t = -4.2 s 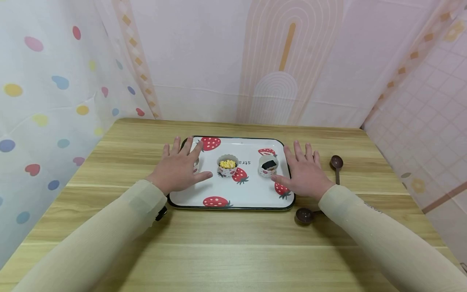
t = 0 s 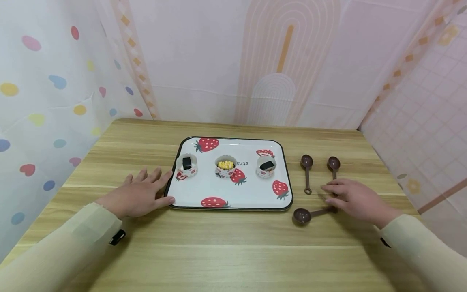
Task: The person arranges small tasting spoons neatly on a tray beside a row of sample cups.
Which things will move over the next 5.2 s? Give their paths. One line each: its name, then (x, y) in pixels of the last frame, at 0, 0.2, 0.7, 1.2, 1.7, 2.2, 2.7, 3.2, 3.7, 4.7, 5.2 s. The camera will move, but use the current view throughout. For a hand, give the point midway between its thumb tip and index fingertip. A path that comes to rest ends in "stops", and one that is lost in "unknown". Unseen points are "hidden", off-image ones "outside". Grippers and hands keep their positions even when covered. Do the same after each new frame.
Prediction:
brown plastic spoon: (313, 213) (313, 213) (314, 213) (314, 214) (314, 216) (312, 215) (308, 206) (300, 197) (287, 188) (264, 181) (249, 177)
right hand: (310, 194) (313, 202) (315, 209) (315, 211) (315, 213) (315, 216) (312, 211) (304, 205) (291, 197) (266, 192) (253, 191)

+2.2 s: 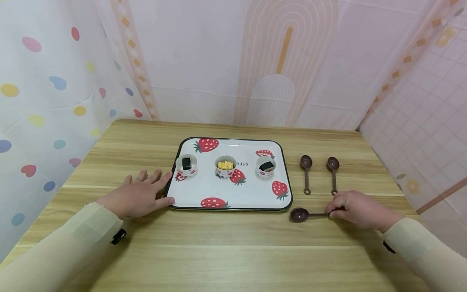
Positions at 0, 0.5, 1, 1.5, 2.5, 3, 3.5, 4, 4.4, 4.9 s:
brown plastic spoon: (312, 215) (308, 206) (299, 197) (287, 188) (264, 181) (249, 178) (239, 170) (227, 167) (217, 165) (211, 167)
right hand: (314, 216) (311, 212) (303, 205) (291, 198) (266, 192) (252, 191) (240, 187) (226, 186) (216, 185) (207, 187)

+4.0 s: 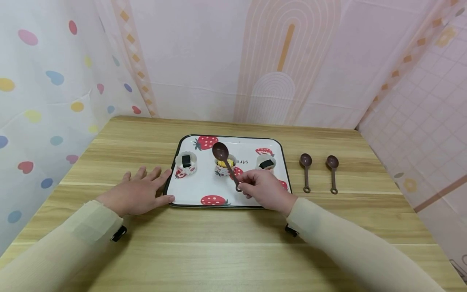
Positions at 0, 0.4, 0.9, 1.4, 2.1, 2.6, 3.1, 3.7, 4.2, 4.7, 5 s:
brown plastic spoon: (228, 165) (217, 163) (211, 165) (207, 168) (208, 171) stops
right hand: (226, 184) (216, 183) (207, 185) (202, 188) (200, 187) (199, 187) (199, 188) (200, 189) (201, 189) (202, 188) (206, 184)

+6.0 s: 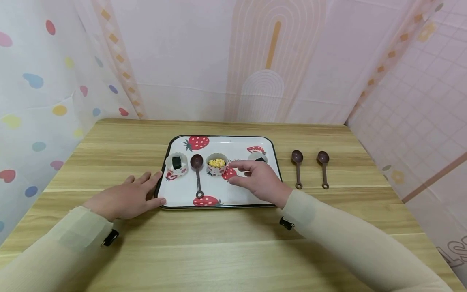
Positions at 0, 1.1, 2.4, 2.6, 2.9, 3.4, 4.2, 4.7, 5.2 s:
right hand: (218, 174) (247, 164) (277, 163) (280, 164) (285, 166) (293, 170) (308, 174) (309, 177) (311, 177)

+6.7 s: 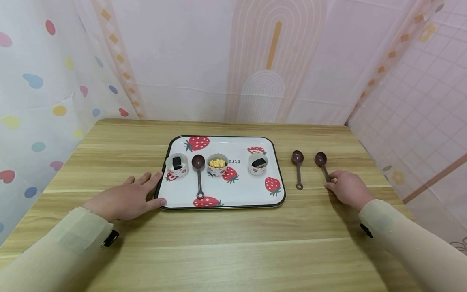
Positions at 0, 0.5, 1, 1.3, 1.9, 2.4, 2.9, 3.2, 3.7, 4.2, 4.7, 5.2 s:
brown plastic spoon: (324, 169) (325, 168) (321, 161) (318, 158) (309, 153) (302, 153) (295, 154) (289, 154) (281, 156) (275, 157) (264, 159) (254, 162)
right hand: (315, 182) (316, 179) (315, 173) (312, 171) (303, 170) (297, 170) (289, 171) (285, 171) (277, 173) (270, 175) (260, 178) (250, 179)

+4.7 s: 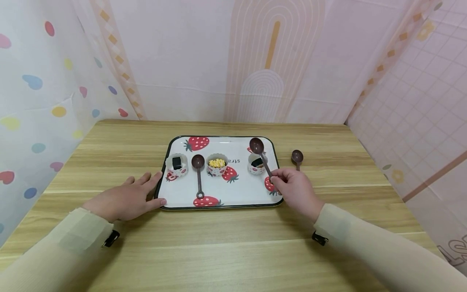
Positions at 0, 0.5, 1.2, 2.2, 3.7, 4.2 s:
brown plastic spoon: (263, 158) (253, 161) (244, 164) (239, 169) (237, 171) (237, 173)
right hand: (260, 177) (250, 178) (239, 181) (233, 184) (230, 190) (230, 190)

